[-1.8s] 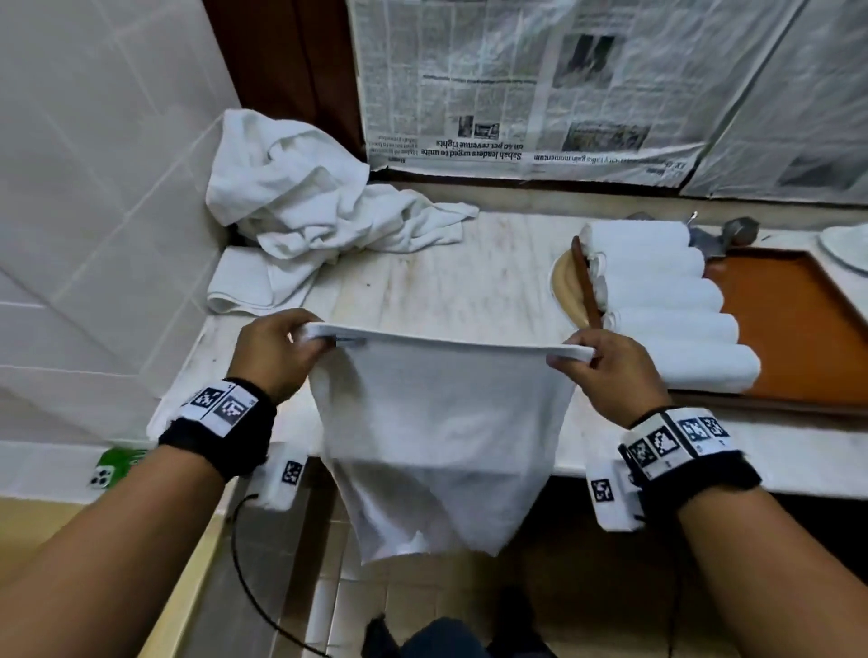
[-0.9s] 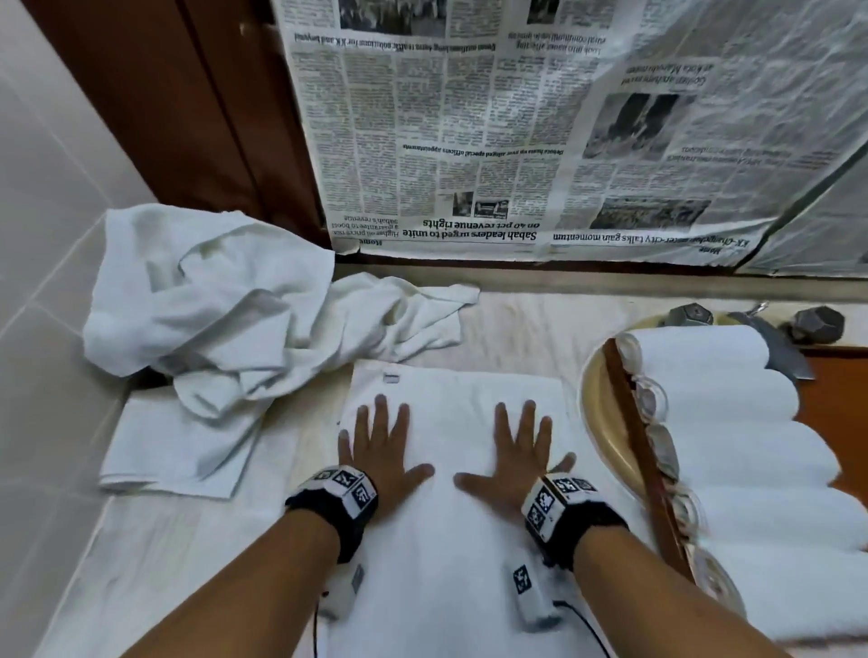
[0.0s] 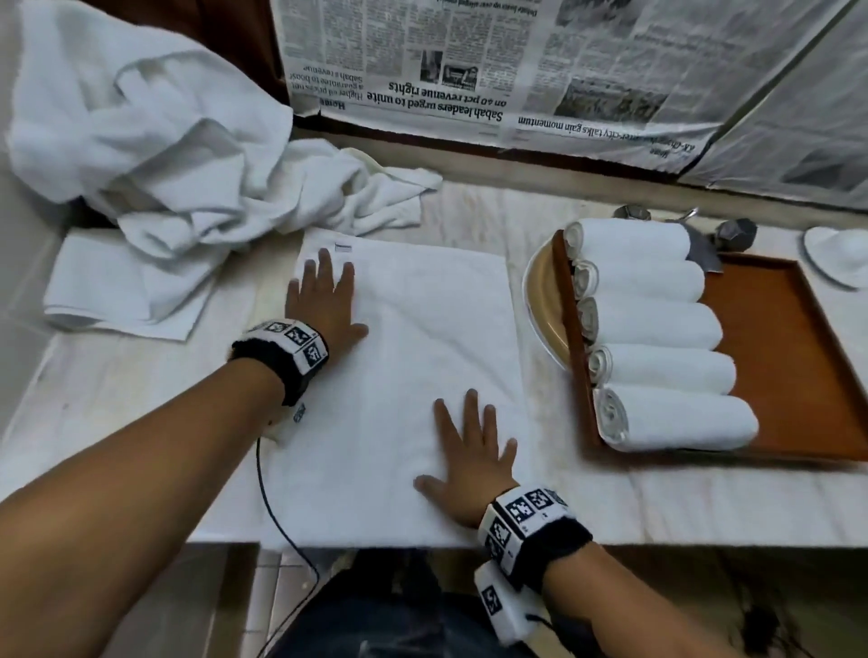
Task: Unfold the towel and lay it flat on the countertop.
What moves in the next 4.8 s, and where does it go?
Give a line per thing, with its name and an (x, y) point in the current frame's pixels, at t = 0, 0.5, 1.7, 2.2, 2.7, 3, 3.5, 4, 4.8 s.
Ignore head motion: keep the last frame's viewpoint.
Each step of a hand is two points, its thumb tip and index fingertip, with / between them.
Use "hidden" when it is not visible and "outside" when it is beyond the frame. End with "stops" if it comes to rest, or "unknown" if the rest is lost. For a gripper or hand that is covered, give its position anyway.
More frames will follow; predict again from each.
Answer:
white hand towel: (400, 400) (412, 419) (395, 402) (391, 382) (395, 371) (396, 372) (391, 372) (393, 395) (414, 425)
left hand: (372, 330)/(348, 270) (360, 522)/(316, 460) (375, 422)/(355, 335) (382, 312)/(383, 269) (396, 304)/(395, 265) (325, 284)/(309, 243) (335, 332)/(334, 288) (348, 391)/(351, 333) (384, 503)/(363, 428)
right hand: (416, 478)/(442, 403) (416, 481)/(443, 408) (403, 410)/(440, 341) (384, 330)/(406, 273) (407, 299)/(429, 256) (439, 307)/(469, 263) (436, 336)/(451, 288) (441, 402)/(457, 348) (475, 436)/(492, 383)

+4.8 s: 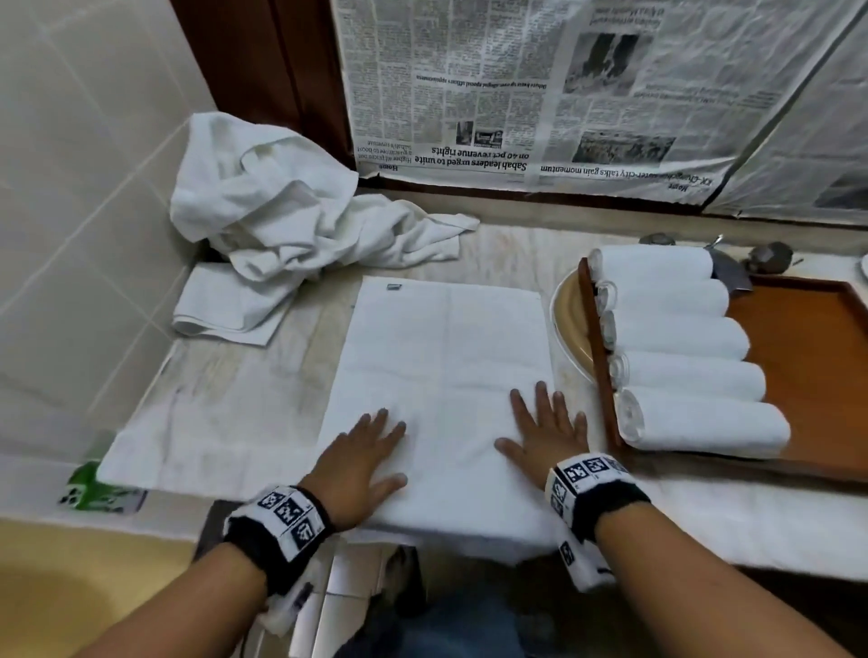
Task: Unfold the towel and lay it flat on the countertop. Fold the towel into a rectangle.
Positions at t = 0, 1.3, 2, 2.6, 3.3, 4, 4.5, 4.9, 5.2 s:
white hand towel: (443, 421) (438, 428) (434, 421) (428, 399) (434, 380) (432, 415) (437, 419) (435, 436) (441, 453)
left hand: (412, 480)/(399, 420) (370, 478)/(365, 420) (406, 442)/(407, 382) (412, 320)/(401, 285) (397, 335)/(395, 312) (396, 448)/(387, 378) (389, 520)/(395, 455) (374, 495)/(372, 442) (380, 520)/(370, 463)
right hand: (500, 437)/(517, 390) (458, 471)/(486, 421) (437, 437)/(463, 382) (451, 331)/(474, 295) (470, 346)/(483, 315) (469, 470)/(490, 410) (439, 508)/(455, 457) (507, 501)/(537, 455) (491, 558)/(510, 498)

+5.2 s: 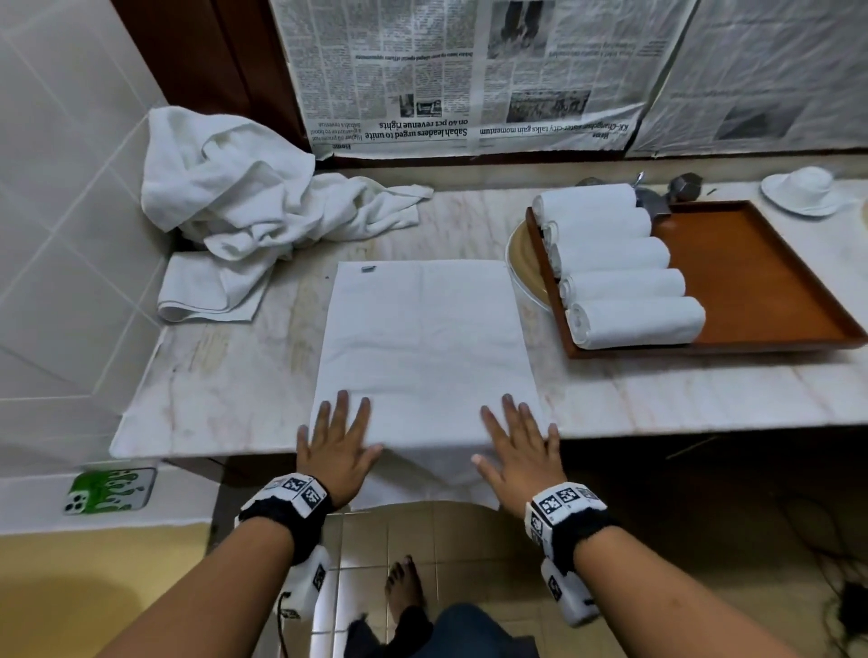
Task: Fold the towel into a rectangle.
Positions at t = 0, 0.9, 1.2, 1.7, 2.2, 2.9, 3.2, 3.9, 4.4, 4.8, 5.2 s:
white hand towel: (425, 380) (422, 383) (414, 383) (392, 379) (391, 374) (373, 393) (366, 390) (367, 388) stops
left hand: (380, 444)/(363, 400) (381, 411)/(372, 368) (384, 395)/(380, 351) (378, 402)/(377, 363) (377, 364)/(374, 365) (333, 487)/(338, 486) (308, 426)/(312, 432) (297, 414)/(289, 419) (303, 404)/(289, 418) (294, 412)/(288, 413) (344, 458)/(343, 421)
right hand: (479, 456)/(489, 407) (493, 404)/(508, 399) (458, 369)/(471, 344) (443, 334)/(417, 286) (383, 321)/(383, 309) (381, 311)/(379, 301) (381, 306)/(386, 301) (375, 286)/(386, 287) (366, 300)/(362, 275) (359, 361)/(349, 320) (370, 348)/(368, 300)

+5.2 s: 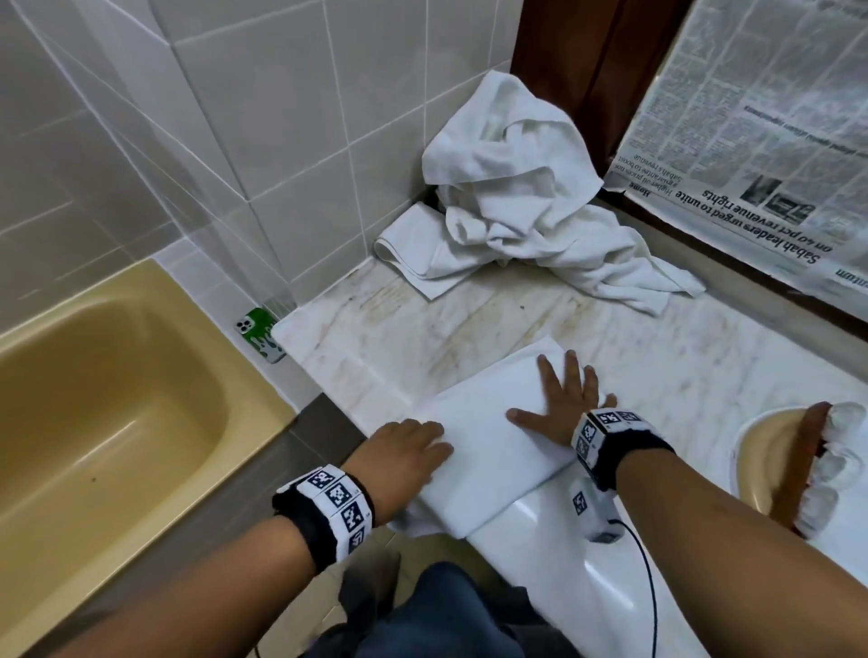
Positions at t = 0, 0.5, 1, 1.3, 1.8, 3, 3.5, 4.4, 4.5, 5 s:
white hand towel: (481, 445) (526, 438) (557, 449) (577, 437) (589, 433) (550, 485) (484, 563) (533, 505) (540, 503) (536, 512)
left hand: (408, 493)/(432, 461) (503, 517)/(539, 471) (612, 447)/(633, 398) (657, 404)/(658, 382) (576, 421)/(574, 419) (414, 522)/(449, 541) (513, 500)/(491, 488) (549, 404)/(540, 410) (545, 407)/(547, 412) (586, 435)/(583, 414)
right hand: (507, 412)/(542, 360) (570, 396)/(589, 359) (622, 454)/(632, 441) (518, 498)/(551, 471) (498, 467)/(538, 475) (513, 636)/(508, 602) (545, 532)/(556, 562) (646, 469)/(661, 459) (650, 474)/(658, 449) (606, 476)/(633, 498)

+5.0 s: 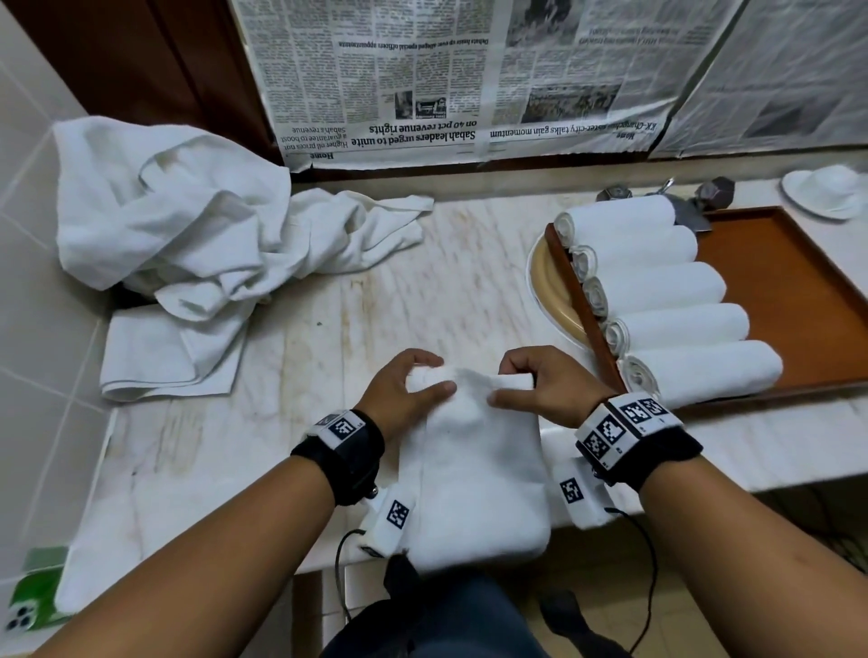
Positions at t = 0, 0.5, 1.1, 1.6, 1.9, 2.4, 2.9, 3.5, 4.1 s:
white hand towel: (473, 475) (505, 567) outside (547, 578) (511, 361) (476, 265) (491, 380) (488, 317) (474, 254)
left hand: (453, 383)/(438, 369) (456, 588)/(451, 576) outside/(493, 609) (451, 389)/(471, 403) (431, 145)/(448, 147) (428, 67)/(435, 62) (428, 224)/(428, 220) (451, 75)/(457, 67) (429, 86)/(435, 81)
right hand: (490, 399)/(517, 396) (553, 609)/(585, 587) (589, 650)/(623, 636) (636, 387)/(648, 351) (589, 144)/(580, 136) (519, 72)/(519, 65) (516, 233)/(519, 226) (563, 98)/(550, 101) (522, 95)/(526, 90)

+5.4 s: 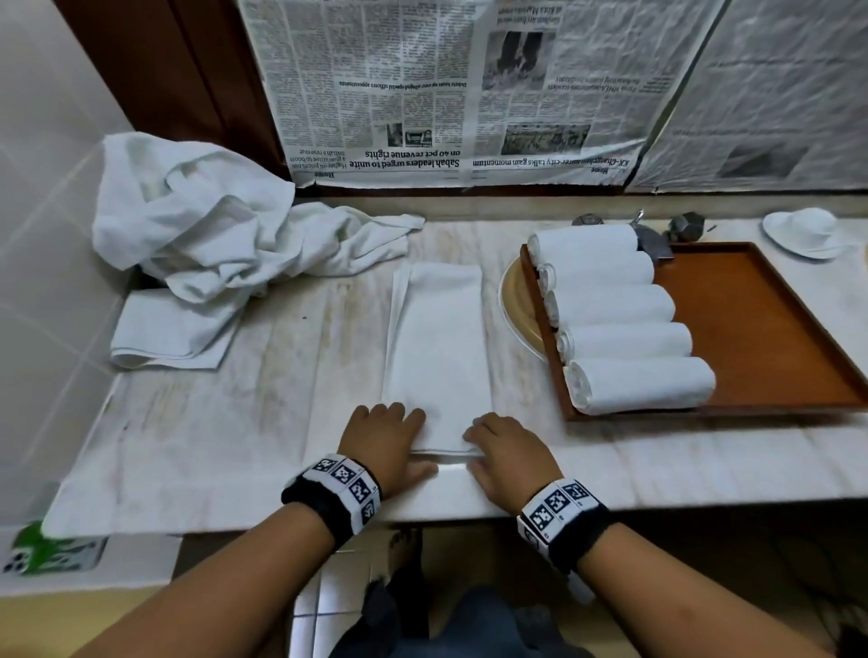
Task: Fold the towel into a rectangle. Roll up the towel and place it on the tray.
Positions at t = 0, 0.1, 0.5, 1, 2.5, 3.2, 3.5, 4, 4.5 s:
white hand towel: (438, 355) (439, 363) (438, 368) (464, 394) (439, 340) (441, 339) (437, 343) stops
left hand: (433, 465)/(415, 424) (439, 467)/(422, 430) (431, 454)/(419, 434) (362, 291)/(365, 272) (400, 412)/(395, 415) (396, 407)/(395, 402) (363, 409)/(378, 404) (409, 401)/(402, 409) (404, 408)/(374, 402)
right hand: (471, 463)/(464, 437) (478, 478)/(470, 452) (488, 476)/(491, 455) (563, 277)/(555, 227) (468, 455)/(438, 411) (475, 447)/(441, 412) (474, 445)/(442, 410) (473, 444)/(444, 415) (471, 446)/(445, 424)

